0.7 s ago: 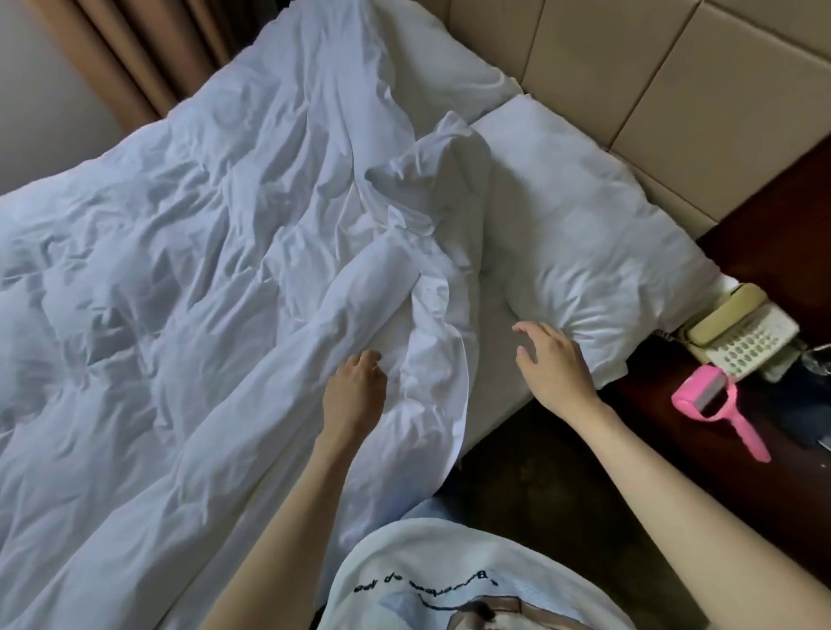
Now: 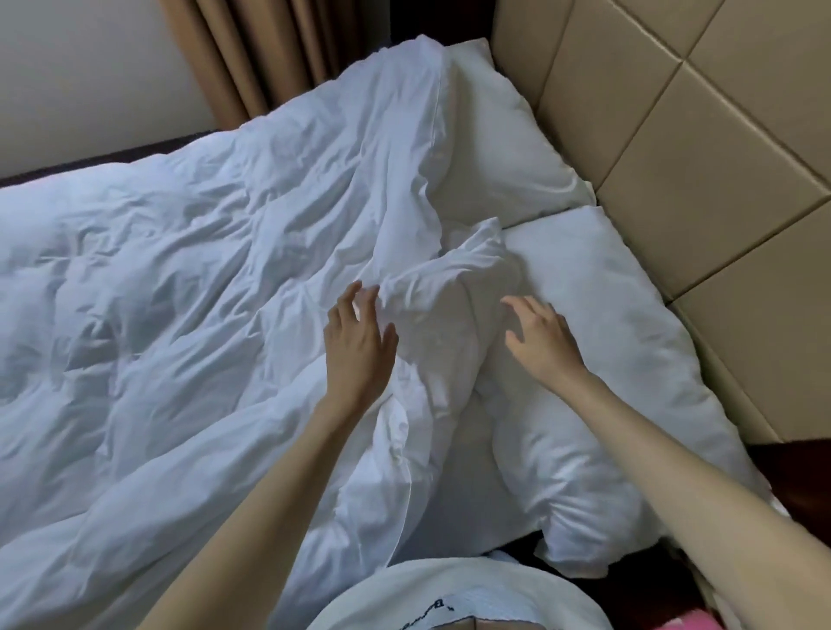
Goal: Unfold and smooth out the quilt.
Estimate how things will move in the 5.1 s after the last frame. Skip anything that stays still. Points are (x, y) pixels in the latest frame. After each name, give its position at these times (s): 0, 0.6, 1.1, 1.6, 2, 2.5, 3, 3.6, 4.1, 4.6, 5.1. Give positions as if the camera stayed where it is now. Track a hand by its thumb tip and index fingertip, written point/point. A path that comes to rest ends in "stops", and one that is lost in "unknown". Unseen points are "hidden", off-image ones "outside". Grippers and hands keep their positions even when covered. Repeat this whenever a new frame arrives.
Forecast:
white quilt: (214, 344) (207, 358) (213, 373) (319, 393) (386, 401) (353, 382) (353, 382) (353, 382) (388, 273) (402, 251) (423, 302)
left hand: (387, 328)/(374, 290) (431, 350)/(405, 339) (509, 438)/(482, 414) outside/(785, 620) outside (715, 582)/(710, 554) (564, 479)/(565, 451) (528, 283)/(541, 259) (588, 264)/(583, 258) (627, 226)/(613, 226) (638, 372)/(657, 353)
right hand: (514, 332)/(505, 300) (482, 296)/(457, 278) (556, 362)/(555, 365) (795, 468)/(737, 447) outside (788, 536)/(755, 501) (684, 457)/(670, 426) (621, 324)/(646, 302) (625, 323)/(633, 352) (669, 307)/(687, 326) (681, 458)/(700, 467)

